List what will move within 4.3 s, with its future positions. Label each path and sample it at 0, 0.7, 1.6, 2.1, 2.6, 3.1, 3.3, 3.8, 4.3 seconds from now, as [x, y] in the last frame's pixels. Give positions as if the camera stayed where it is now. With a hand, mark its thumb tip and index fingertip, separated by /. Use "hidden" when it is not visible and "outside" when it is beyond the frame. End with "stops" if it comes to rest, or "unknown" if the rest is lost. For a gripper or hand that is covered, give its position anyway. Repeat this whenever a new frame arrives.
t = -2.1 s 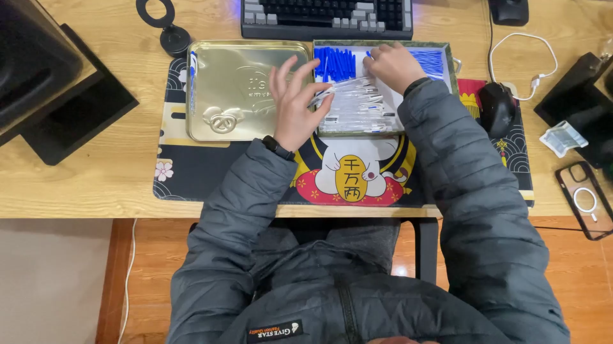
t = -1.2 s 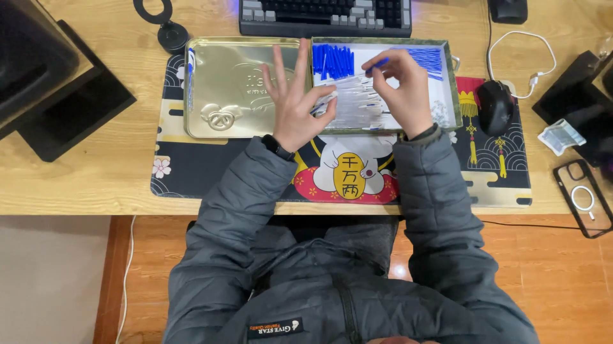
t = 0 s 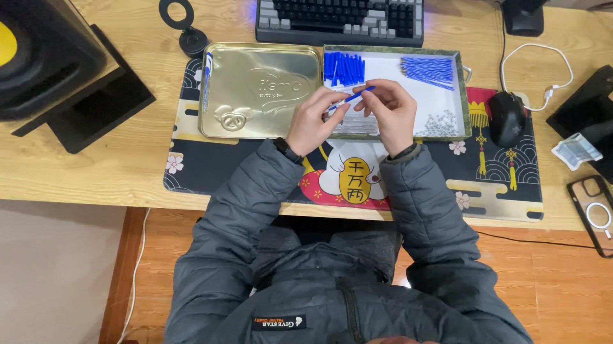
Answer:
clear pen barrel: [332, 107] [330, 105] [333, 105] [336, 106] [339, 106] [344, 97] [346, 97] [345, 94] [349, 97]
blue pen plunger: [359, 94] [352, 96] [349, 98] [348, 102] [351, 101] [358, 97] [357, 97] [357, 95] [363, 96]
left hand: [348, 106]/[350, 96] [344, 102]/[345, 95] [346, 103]/[347, 96] [348, 106]/[351, 96] [349, 110]/[352, 96] [337, 102]/[348, 94] [335, 101]/[344, 93] [334, 102]/[342, 90] [338, 104]/[349, 94]
right hand: [364, 92]/[367, 80] [363, 94]/[358, 88] [350, 100]/[357, 96] [351, 101]/[352, 98] [353, 101]/[352, 97] [370, 95]/[355, 90] [370, 94]/[357, 91] [376, 89]/[357, 85] [378, 87]/[349, 90]

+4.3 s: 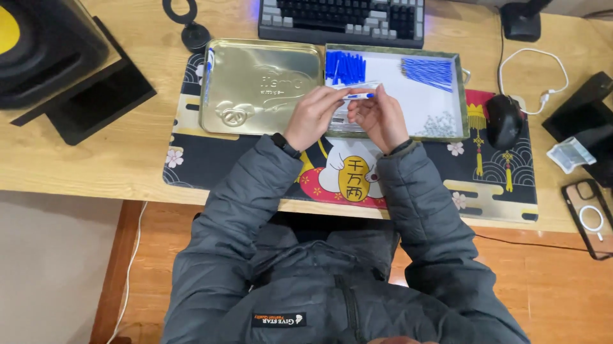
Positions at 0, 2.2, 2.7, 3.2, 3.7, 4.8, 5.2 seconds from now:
clear pen barrel: [351, 97] hidden hidden [217, 83] stops
left hand: [340, 102]/[351, 92] [227, 93]/[222, 85] [240, 78]/[223, 76] [322, 68]/[323, 56] [338, 91]/[341, 83] [341, 91]/[345, 85] [345, 94]/[348, 87]
right hand: [380, 87]/[351, 89] [354, 105]/[336, 115] [364, 101]/[342, 112] [355, 108]/[340, 114] [394, 66]/[393, 61] [460, 269]/[439, 285] [444, 229]/[449, 242]

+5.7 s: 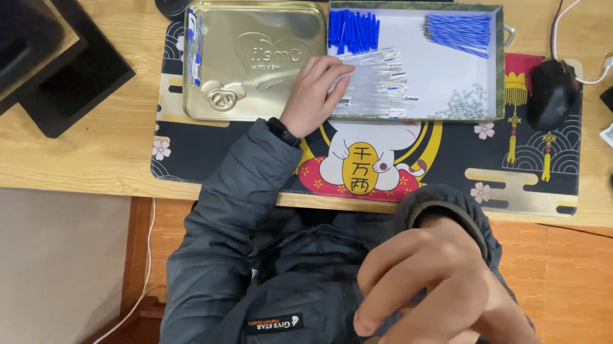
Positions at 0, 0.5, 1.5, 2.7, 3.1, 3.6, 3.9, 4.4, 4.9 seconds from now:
clear pen barrel: [369, 56] [369, 56] [365, 58] [370, 52] [312, 72] [332, 67] [336, 64] [336, 69] [336, 76]
left hand: [347, 81]/[352, 70] [346, 80]/[352, 71] [334, 79]/[344, 70] [336, 80]/[346, 71] [333, 70]/[339, 48] [337, 75]/[335, 61] [336, 73]/[337, 59] [339, 77]/[338, 66] [342, 82]/[343, 68]
right hand: [436, 336]/outside outside/[424, 341] [390, 49]/[387, 49] [404, 36]/[403, 38] [363, 70]/[358, 67] [460, 67]/[465, 71] [456, 98]/[462, 97] [456, 95]/[460, 96] [452, 83]/[461, 83]

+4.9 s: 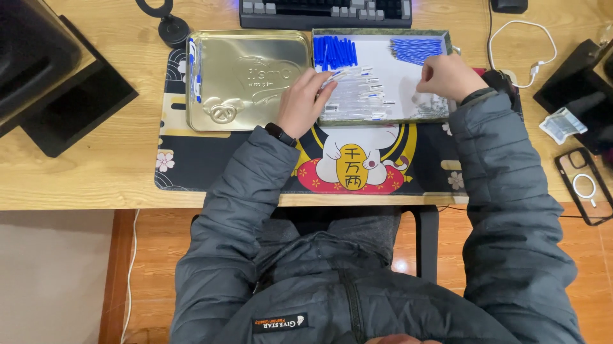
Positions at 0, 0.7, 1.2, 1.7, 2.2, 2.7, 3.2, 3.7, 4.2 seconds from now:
clear pen barrel: [329, 80] [330, 83] [329, 83] [331, 82] [329, 77] [310, 58] [317, 66] [316, 71] [319, 81]
small metal spring: [419, 91] [353, 76] [350, 77] [350, 76] hidden hidden hidden hidden hidden
thin blue ink refill: hidden hidden hidden hidden hidden hidden [418, 64] [379, 57] [364, 65]
left hand: [333, 85]/[332, 75] [336, 88]/[337, 74] [335, 87]/[336, 74] [336, 87]/[336, 74] [333, 84]/[333, 71] [311, 71]/[318, 53] [319, 75]/[319, 60] [322, 76]/[324, 61] [329, 82]/[331, 69]
right hand: [419, 86]/[426, 85] [358, 77]/[355, 74] [354, 75]/[353, 72] [353, 75]/[352, 72] [383, 43]/[382, 52] [413, 61]/[421, 61] [421, 59]/[425, 59] [383, 57]/[381, 56] [365, 66]/[362, 64]

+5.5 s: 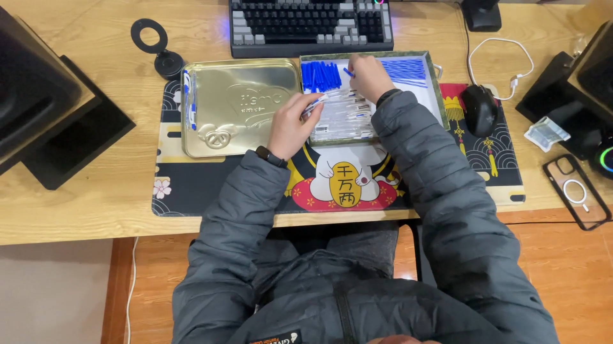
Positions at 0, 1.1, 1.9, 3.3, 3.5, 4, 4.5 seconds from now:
blue pen plunger: [349, 73] [332, 94] [325, 99] [329, 97] [331, 97] stops
right hand: [359, 75]/[354, 73] [332, 92]/[334, 87] [334, 95]/[332, 87] [341, 91]/[325, 89] [342, 92]/[326, 92] [345, 88]/[325, 91] [346, 88]/[321, 92]

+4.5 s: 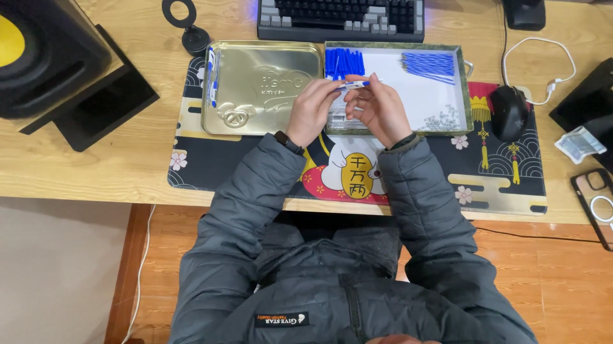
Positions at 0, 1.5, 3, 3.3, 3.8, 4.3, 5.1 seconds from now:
clear pen barrel: [347, 86] [248, 83] [217, 83] stops
blue pen plunger: [360, 84] [251, 73] hidden hidden hidden hidden hidden
left hand: [336, 92]/[343, 82] [251, 90]/[249, 88] [313, 79]/[324, 68] [316, 82]/[326, 72] [320, 83]/[329, 74] [342, 88]/[344, 76] [339, 90]/[342, 82]
right hand: [372, 77]/[346, 79] [378, 91]/[361, 92] [400, 54]/[389, 63] [379, 72]/[380, 75] [381, 67]/[382, 68] [364, 79]/[359, 77] [447, 97]/[454, 98]

